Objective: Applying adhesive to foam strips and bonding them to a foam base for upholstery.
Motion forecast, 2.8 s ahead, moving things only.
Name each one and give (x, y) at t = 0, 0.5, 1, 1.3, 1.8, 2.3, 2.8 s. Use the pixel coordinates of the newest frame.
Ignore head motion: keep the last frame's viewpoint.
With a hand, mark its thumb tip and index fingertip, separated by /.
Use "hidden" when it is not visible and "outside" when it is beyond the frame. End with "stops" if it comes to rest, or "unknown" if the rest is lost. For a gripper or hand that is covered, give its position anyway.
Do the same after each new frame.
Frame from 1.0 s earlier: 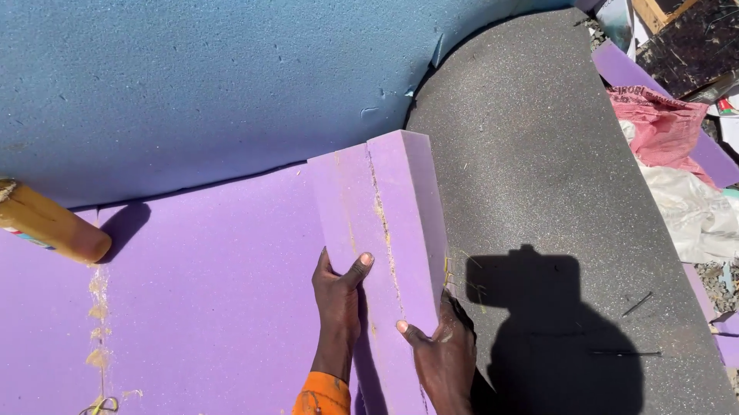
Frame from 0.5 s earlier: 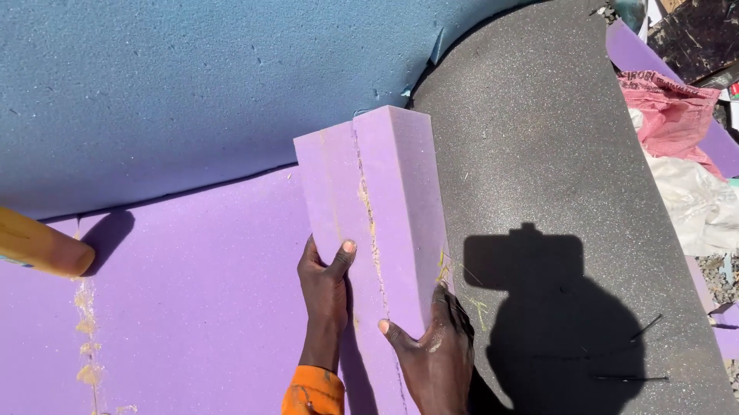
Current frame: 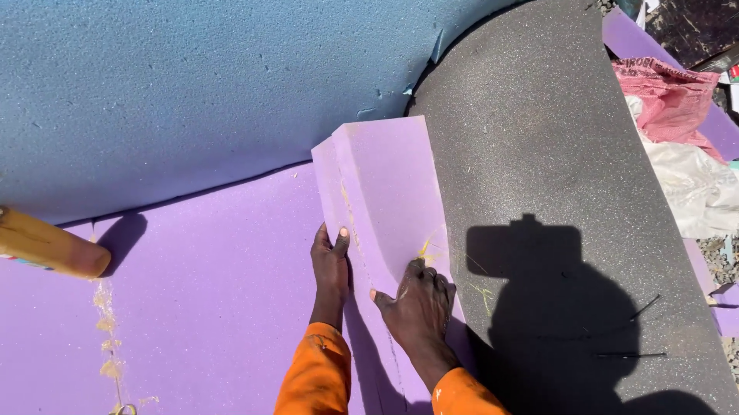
glued purple foam block: (395, 274) (394, 284) (392, 267) (391, 261) (389, 258) (398, 264) (356, 301)
left hand: (344, 226)/(337, 212) (395, 268)/(336, 230) (395, 234)/(362, 201) (402, 226)/(369, 193) (401, 218)/(370, 191) (405, 221)/(372, 194) outside/(274, 358)
right hand: (370, 292)/(416, 258) (377, 215)/(424, 174) (349, 190)/(402, 146) (361, 181)/(403, 144) (363, 189)/(397, 146) (365, 187)/(401, 148) (389, 322)/(437, 243)

